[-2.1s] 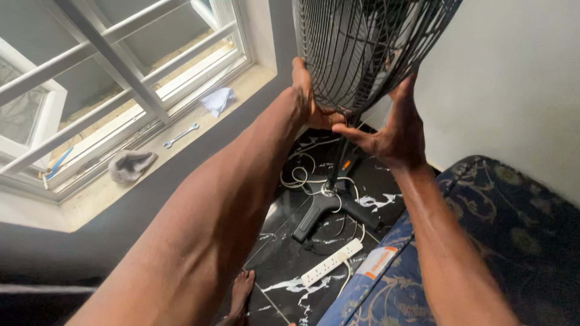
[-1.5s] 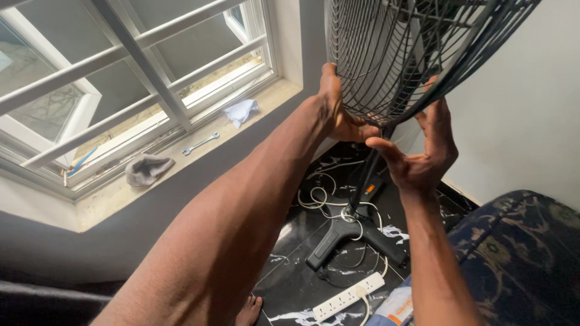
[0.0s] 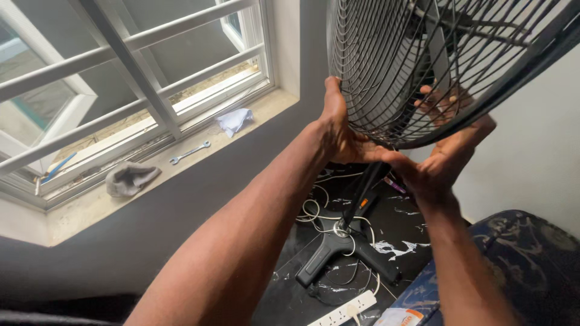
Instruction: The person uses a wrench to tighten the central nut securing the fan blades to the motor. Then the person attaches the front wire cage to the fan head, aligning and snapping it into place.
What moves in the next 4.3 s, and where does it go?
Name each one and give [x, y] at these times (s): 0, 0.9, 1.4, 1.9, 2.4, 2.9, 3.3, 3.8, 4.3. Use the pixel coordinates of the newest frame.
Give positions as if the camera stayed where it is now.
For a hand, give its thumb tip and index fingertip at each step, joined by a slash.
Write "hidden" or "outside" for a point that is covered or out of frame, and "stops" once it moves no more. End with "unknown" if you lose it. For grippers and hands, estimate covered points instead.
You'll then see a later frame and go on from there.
black pedestal fan with wire cage: [426, 45] [422, 27] [428, 35] [424, 36] [429, 39] [457, 24] outside outside outside
left hand: [336, 75]/[389, 112] [322, 71]/[375, 122] [329, 73]/[379, 99] [332, 72]/[377, 94] [328, 73]/[365, 98] [324, 86]/[356, 114] [314, 70]/[316, 82] [554, 76]/outside outside
right hand: [386, 159]/[457, 103] [372, 166]/[429, 88] [381, 168]/[432, 100] [381, 167]/[442, 95] [378, 163]/[437, 95] [377, 174]/[427, 111] [504, 138]/[549, 55] outside outside

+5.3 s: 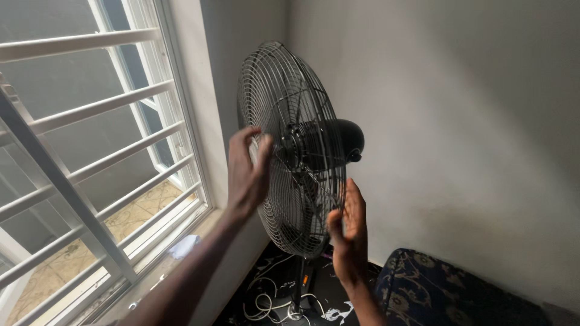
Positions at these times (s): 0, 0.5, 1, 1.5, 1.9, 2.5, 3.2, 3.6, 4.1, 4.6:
black pedestal fan with wire cage: [295, 149] [301, 157] [307, 157] [312, 157] [304, 151] [316, 156] [314, 158] [309, 160] [317, 166] [310, 157]
left hand: [267, 139]/[254, 129] [267, 70]/[249, 100] [268, 185]/[274, 201] [328, 129]/[313, 83] [323, 195]/[289, 183] [375, 217]/[299, 185] [357, 215]/[295, 188] [360, 215]/[297, 191] [356, 213]/[299, 189] [358, 207]/[298, 189]
right hand: [331, 214]/[353, 180] [307, 207]/[360, 178] [304, 210]/[362, 177] [309, 211]/[368, 175] [313, 217]/[371, 172] [317, 218]/[380, 171] [365, 229]/[355, 186] [365, 204]/[347, 185] [363, 194]/[349, 169] [363, 187]/[345, 168]

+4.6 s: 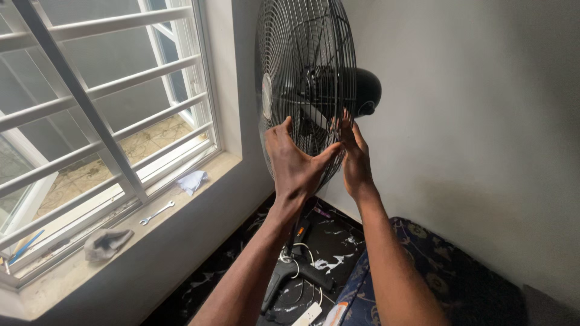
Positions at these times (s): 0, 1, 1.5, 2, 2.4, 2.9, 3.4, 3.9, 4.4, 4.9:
left hand: [341, 146]/[288, 120] [337, 151]/[288, 121] [335, 161]/[293, 123] [341, 165]/[298, 120] [340, 163]/[292, 123] [339, 162]/[290, 123] [341, 167]/[312, 147] [373, 183]/[330, 144] [379, 190]/[335, 154] [334, 195]/[322, 159]
right hand: [349, 126]/[342, 113] [357, 126]/[356, 113] [348, 141]/[354, 131] [346, 138]/[357, 130] [343, 135]/[354, 125] [348, 140]/[347, 127] [359, 138]/[353, 128] [359, 131]/[360, 119] [349, 123]/[354, 106] [365, 138]/[364, 127]

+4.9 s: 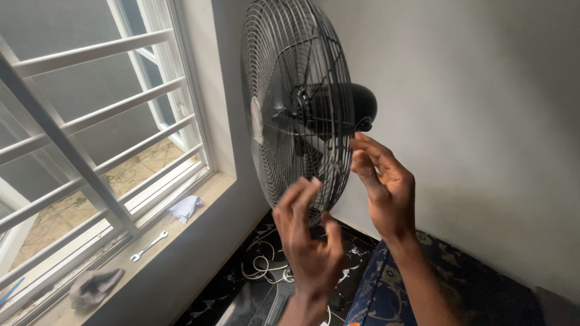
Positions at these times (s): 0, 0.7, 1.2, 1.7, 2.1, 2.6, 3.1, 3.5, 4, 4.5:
black pedestal fan with wire cage: [299, 110] [309, 107] [311, 112] [308, 112] [311, 114] [347, 155] stops
left hand: [330, 218]/[313, 183] [338, 199]/[280, 153] [342, 212]/[286, 164] [359, 185]/[293, 146] [359, 184]/[297, 144] [274, 241]/[256, 218] [258, 273]/[256, 268] [371, 297]/[368, 283] outside outside
right hand: [357, 156]/[353, 143] [329, 212]/[309, 217] [326, 220]/[314, 213] [344, 169]/[356, 151] [349, 164]/[355, 157] [232, 221]/[226, 216] [262, 262]/[260, 259] [385, 299]/[383, 289] outside outside

